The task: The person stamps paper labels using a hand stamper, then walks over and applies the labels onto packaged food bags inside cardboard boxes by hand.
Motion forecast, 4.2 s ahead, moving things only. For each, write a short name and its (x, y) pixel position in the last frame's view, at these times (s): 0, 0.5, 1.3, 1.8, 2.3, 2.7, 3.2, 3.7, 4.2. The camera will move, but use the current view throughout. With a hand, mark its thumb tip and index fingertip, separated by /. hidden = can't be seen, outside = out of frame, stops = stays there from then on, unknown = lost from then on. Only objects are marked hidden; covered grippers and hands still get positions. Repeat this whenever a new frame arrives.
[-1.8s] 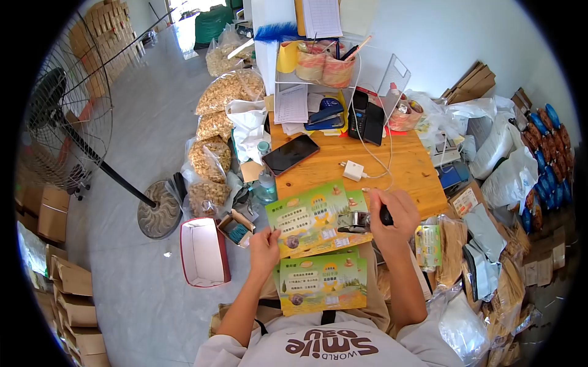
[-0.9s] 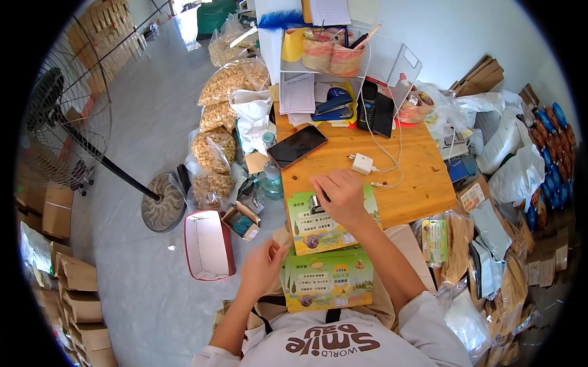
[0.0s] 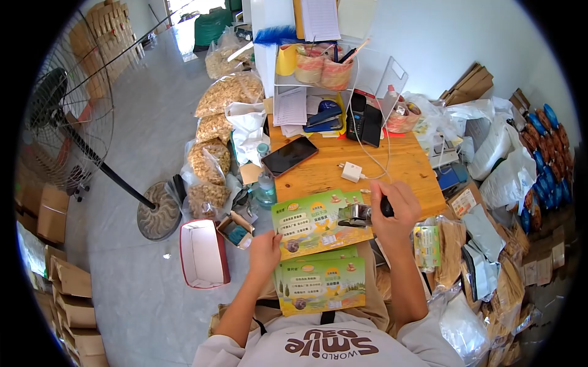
metal hand stamper with black knob: (359, 215) (338, 207) (315, 200) (358, 206) (306, 205) (305, 206) (360, 214) (325, 205) (308, 203)
green and yellow paper label: (317, 223) (321, 279) (321, 285) (321, 285) hidden hidden hidden hidden hidden
green and yellow paper label: hidden (318, 221) (316, 225) (313, 234) (321, 284) (321, 284) (321, 284) hidden hidden
green and yellow paper label: hidden hidden hidden hidden (316, 224) (321, 225) (320, 221) (322, 283) (319, 282)
left hand: (281, 233)/(274, 241) (286, 280)/(276, 290) (285, 233)/(279, 243) (277, 241)/(272, 246) (286, 283)/(274, 290) (287, 235)/(277, 242) (281, 234)/(274, 240) (287, 291)/(276, 292) (289, 233)/(277, 239)
right hand: (375, 188)/(377, 185) (351, 183)/(351, 182) (323, 176)/(326, 175) (375, 179)/(375, 177) (305, 184)/(308, 185) (304, 187)/(307, 187) (374, 188)/(376, 185) (331, 184)/(332, 183) (306, 183)/(310, 184)

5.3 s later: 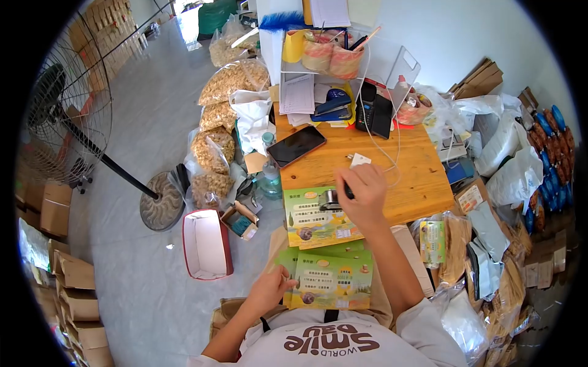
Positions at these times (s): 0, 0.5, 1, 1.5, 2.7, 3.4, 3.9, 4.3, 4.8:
metal hand stamper with black knob: (334, 199) (314, 198) (357, 212) (338, 202) (364, 231) (331, 203) (316, 199) (359, 219) (370, 212)
green and yellow paper label: (326, 217) (328, 215) (324, 217) (324, 278) (326, 282) hidden hidden hidden hidden
green and yellow paper label: hidden hidden hidden (324, 216) (328, 217) (326, 282) (325, 281) (325, 281) hidden
green and yellow paper label: hidden hidden hidden hidden hidden (327, 219) (330, 216) (324, 219) (321, 242)
left hand: (295, 281)/(284, 278) (290, 224)/(282, 229) (286, 225)/(280, 231) (294, 276)/(288, 281) (289, 226)/(285, 231) (292, 282)/(281, 285) (292, 227)/(285, 235) (285, 229)/(281, 235) (282, 251)/(278, 252)
right hand: (341, 175)/(341, 175) (311, 176)/(315, 176) (370, 184)/(372, 183) (348, 179)/(347, 178) (379, 209)/(383, 208) (338, 180)/(339, 181) (315, 179)/(319, 181) (374, 193)/(376, 191) (389, 192)/(391, 191)

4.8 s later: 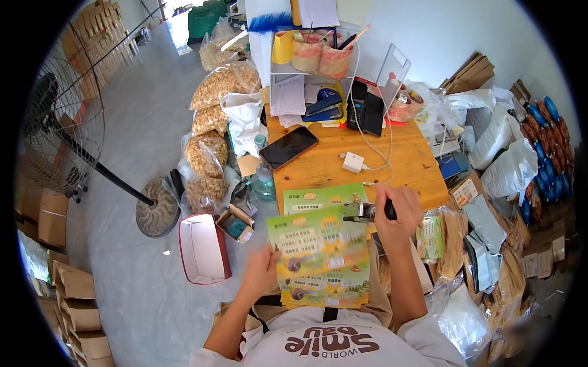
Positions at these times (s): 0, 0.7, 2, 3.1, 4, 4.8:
metal hand stamper with black knob: (364, 211) (314, 198) (314, 197) (384, 215) (406, 181) (312, 197)
green and yellow paper label: (316, 242) (323, 278) hidden hidden hidden hidden
green and yellow paper label: (324, 199) (326, 215) (324, 278) (324, 278) hidden hidden
green and yellow paper label: hidden hidden (326, 216) (324, 218) (323, 278) (322, 279)
left hand: (278, 253)/(274, 254) (289, 223)/(279, 230) (281, 239)/(273, 242) (288, 235)/(283, 242) (281, 267)/(271, 265) (297, 227)/(284, 234)
right hand: (382, 190)/(384, 189) (313, 175)/(316, 177) (311, 177)/(314, 177) (401, 191)/(403, 193) (416, 157)/(417, 157) (310, 179)/(314, 180)

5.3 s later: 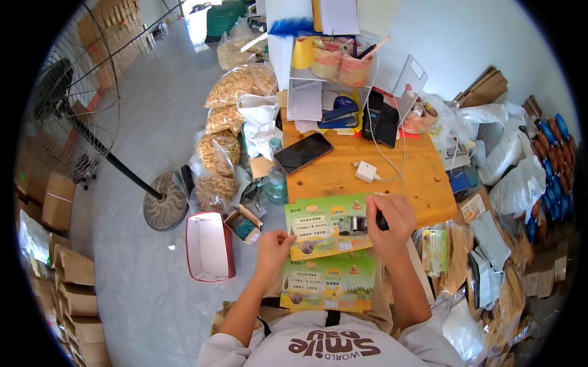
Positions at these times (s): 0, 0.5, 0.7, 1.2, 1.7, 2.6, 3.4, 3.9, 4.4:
metal hand stamper with black knob: (358, 224) (361, 224) (343, 213) (325, 205) (370, 219) (358, 218) (328, 200) (372, 223) (332, 205)
green and yellow paper label: (329, 227) (330, 244) (330, 275) (328, 283) (328, 283) hidden hidden hidden hidden
green and yellow paper label: hidden (335, 222) (335, 222) (335, 222) (332, 225) (327, 273) (327, 288) (327, 288) hidden
green and yellow paper label: hidden hidden hidden hidden hidden (332, 217) (329, 224) (330, 244) (326, 282)
left hand: (294, 237)/(287, 241) (292, 251)/(294, 253) (292, 279)/(292, 278) (295, 248)/(281, 247) (295, 238)/(287, 245) (289, 278)/(285, 275) (298, 232)/(287, 241) (292, 251)/(292, 256) (284, 276)/(271, 281)
right hand: (373, 199)/(374, 198) (374, 202)/(377, 201) (351, 193)/(352, 192) (323, 185)/(328, 187) (386, 191)/(387, 188) (372, 197)/(373, 195) (331, 177)/(335, 178) (388, 195)/(391, 196) (334, 183)/(336, 183)

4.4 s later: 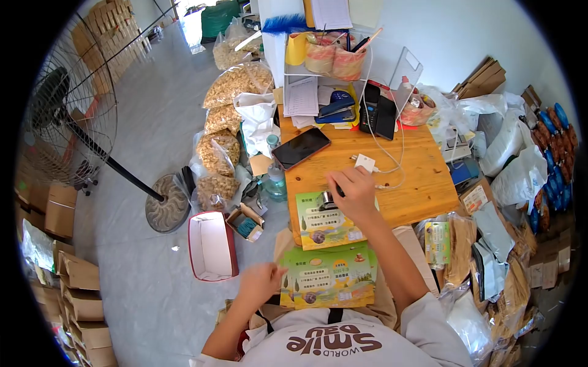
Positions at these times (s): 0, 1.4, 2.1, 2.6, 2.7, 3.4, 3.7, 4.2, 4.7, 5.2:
metal hand stamper with black knob: (330, 199) (378, 207) (321, 200) (404, 190) (412, 192) (413, 190) (426, 175) stops
stack of green and yellow labels: hidden hidden hidden hidden hidden hidden hidden (324, 282) (330, 280) (340, 262)
green and yellow paper label: (334, 219) (330, 283) (328, 282) (328, 282) (328, 282) (328, 282) hidden hidden hidden hidden
green and yellow paper label: hidden (343, 216) (338, 217) (333, 221) (333, 221) (329, 227) (328, 281) hidden hidden hidden
left hand: (285, 272)/(273, 278) (289, 280)/(278, 275) (307, 228)/(289, 231) (289, 234)/(283, 242) (287, 234)/(283, 242) (284, 240)/(281, 239) (286, 294)/(277, 287) (293, 275)/(276, 257) (307, 295)/(298, 265) (300, 286)/(299, 273)
right hand: (331, 176)/(334, 177) (390, 187)/(391, 186) (319, 180)/(323, 180) (418, 164)/(419, 166) (427, 166)/(429, 169) (427, 163)/(429, 165) (438, 148)/(441, 151) (432, 187)/(455, 172) (356, 287)/(370, 266) (379, 273)/(386, 250)

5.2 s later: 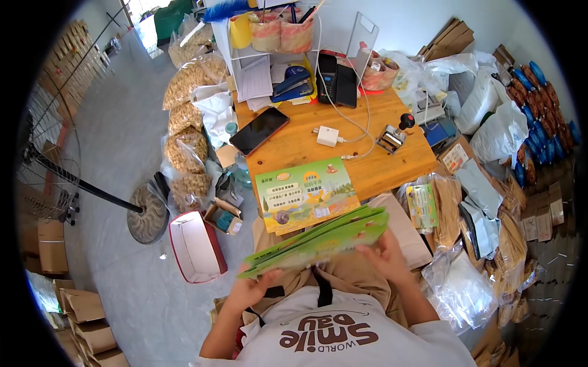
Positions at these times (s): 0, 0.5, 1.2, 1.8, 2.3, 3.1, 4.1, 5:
stack of green and yellow labels: (315, 243) (305, 203) (240, 218) (255, 187) (255, 196) (278, 228) (278, 229) (273, 207)
stack of green and yellow labels: (307, 195) (307, 195) (314, 193) (327, 198) (335, 216) (447, 221) (425, 207) hidden
left hand: (279, 274)/(275, 260) (280, 226)/(276, 200) (234, 244)/(234, 226) (246, 215)/(242, 197) (242, 223)/(241, 207) (255, 247)/(255, 234) (259, 249)/(255, 235) (247, 223)/(243, 206)
right hand: (359, 248)/(362, 223) (335, 199)/(336, 180) (337, 203)/(353, 185) (340, 210)/(345, 206) (340, 218)/(333, 212) (449, 237)/(451, 236) (415, 223)/(416, 227) (334, 186)/(327, 168)

